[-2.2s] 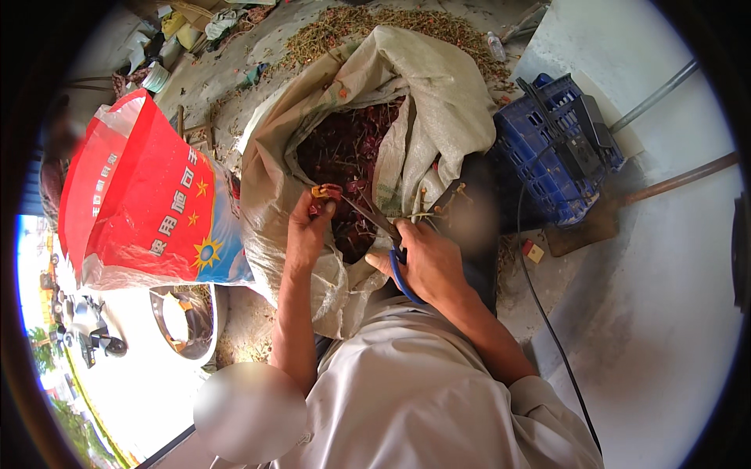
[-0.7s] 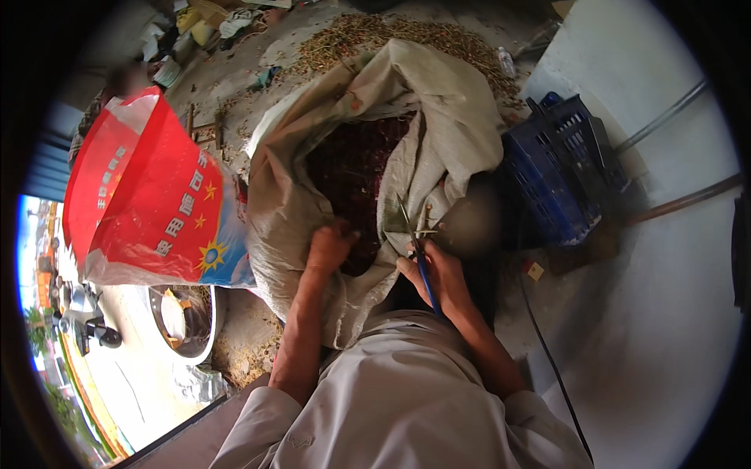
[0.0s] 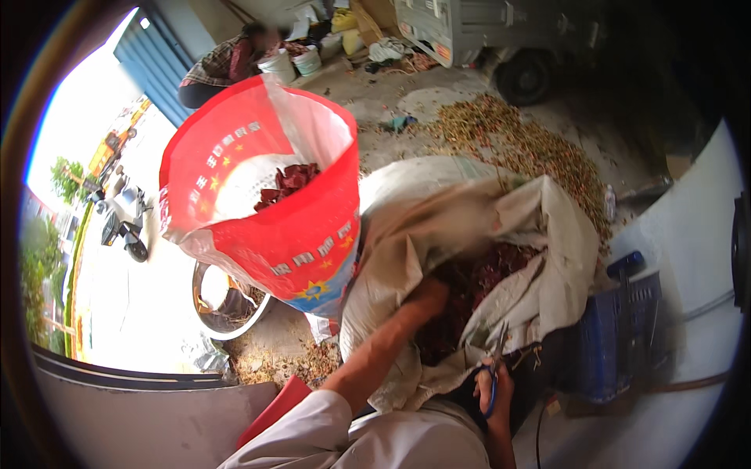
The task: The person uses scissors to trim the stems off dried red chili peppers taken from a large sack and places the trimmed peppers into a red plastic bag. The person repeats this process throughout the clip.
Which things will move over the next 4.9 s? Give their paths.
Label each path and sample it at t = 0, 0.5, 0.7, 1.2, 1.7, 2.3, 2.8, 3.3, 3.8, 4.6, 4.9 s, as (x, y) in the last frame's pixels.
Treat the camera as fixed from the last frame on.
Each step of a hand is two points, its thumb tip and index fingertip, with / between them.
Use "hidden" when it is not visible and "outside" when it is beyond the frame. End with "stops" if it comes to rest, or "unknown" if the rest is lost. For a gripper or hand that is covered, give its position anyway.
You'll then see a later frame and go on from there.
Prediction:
blue-handled scissors: (494, 367) (493, 366) (490, 364) (487, 366) (474, 379) (480, 367) (469, 363) (461, 373) (467, 369) (462, 360) (461, 361)
left hand: (446, 295)/(447, 284) (468, 316)/(476, 304) (465, 315)/(470, 302) (459, 313)/(463, 289) (455, 319)/(451, 307) (454, 332)/(451, 323) (435, 321)/(431, 312) (433, 320)/(429, 315) (438, 330)/(435, 320) (449, 331)/(450, 319) (446, 325)/(450, 316)
right hand: (483, 373)/(485, 363) (483, 373)/(486, 362) (480, 373)/(483, 363) (474, 376)/(479, 366) (460, 386)/(464, 373) (468, 366)/(469, 351) (453, 370)/(459, 357) (441, 385)/(462, 369) (446, 373)/(472, 375) (444, 368)/(473, 363) (442, 369)/(462, 366)

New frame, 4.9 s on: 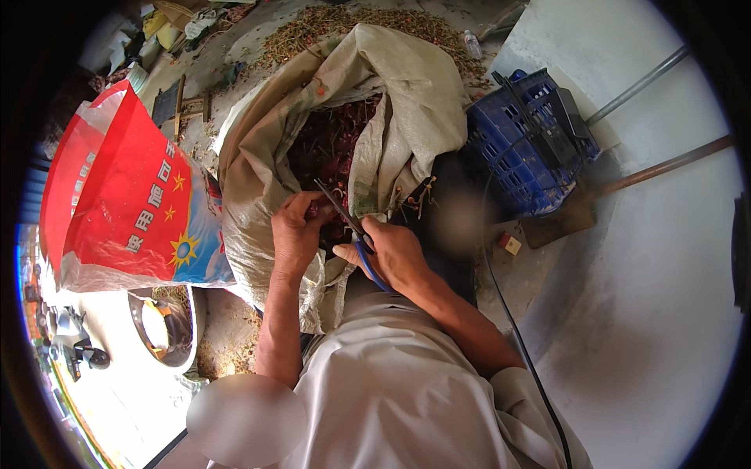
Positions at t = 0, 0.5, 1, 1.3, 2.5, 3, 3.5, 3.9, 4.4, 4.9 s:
blue-handled scissors: (358, 233) (398, 215) (377, 222) (382, 220) (363, 234) (362, 237) (422, 214) (404, 216) (398, 219) (388, 222)
handful of dried red chili peppers: (312, 210) (300, 215) (298, 211) (299, 211) (302, 212) (312, 219) (312, 239) (297, 229) (294, 180) (314, 199)
left hand: (325, 208)/(322, 196) (314, 213)/(314, 202) (316, 211)/(312, 201) (318, 219)/(316, 214) (303, 200)/(304, 192) (322, 206)/(321, 198) (314, 227)/(315, 222) (293, 217)/(301, 212) (304, 182)/(305, 177) (303, 182)/(303, 176)
right hand: (341, 252)/(365, 239) (385, 218)/(377, 208) (353, 243)/(380, 223) (356, 242)/(384, 221) (355, 254)/(375, 219) (348, 259)/(372, 239) (442, 214)/(394, 211) (428, 209)/(383, 209) (391, 232)/(379, 220) (375, 241)/(374, 228)

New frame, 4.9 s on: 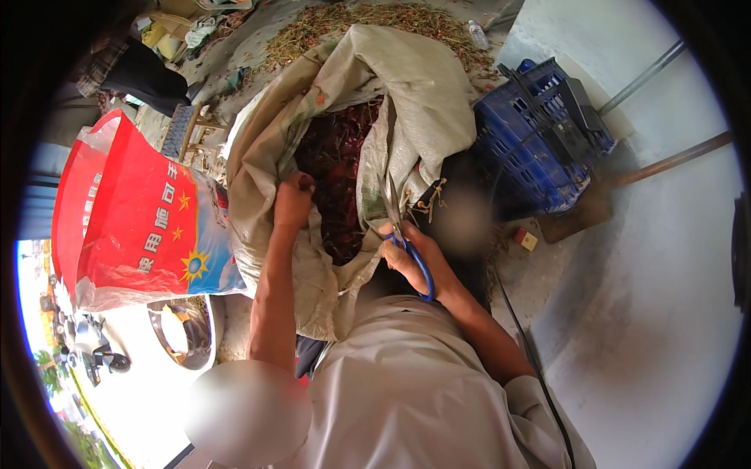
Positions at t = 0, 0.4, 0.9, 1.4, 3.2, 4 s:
blue-handled scissors: (397, 229) (390, 222) (391, 228) (401, 233) (405, 241) (399, 244)
handful of dried red chili peppers: (322, 207) (344, 228) (351, 238) (341, 234) hidden hidden
left hand: (312, 187)/(311, 182) (344, 219)/(342, 212) (355, 238)/(362, 218) (364, 235)/(358, 220) (325, 233)/(319, 226) (332, 204)/(328, 195)
right hand: (384, 249)/(383, 234) (367, 235)/(381, 225) (374, 246)/(377, 241) (379, 255)/(390, 231) (389, 261)/(396, 242) (383, 267)/(389, 245)

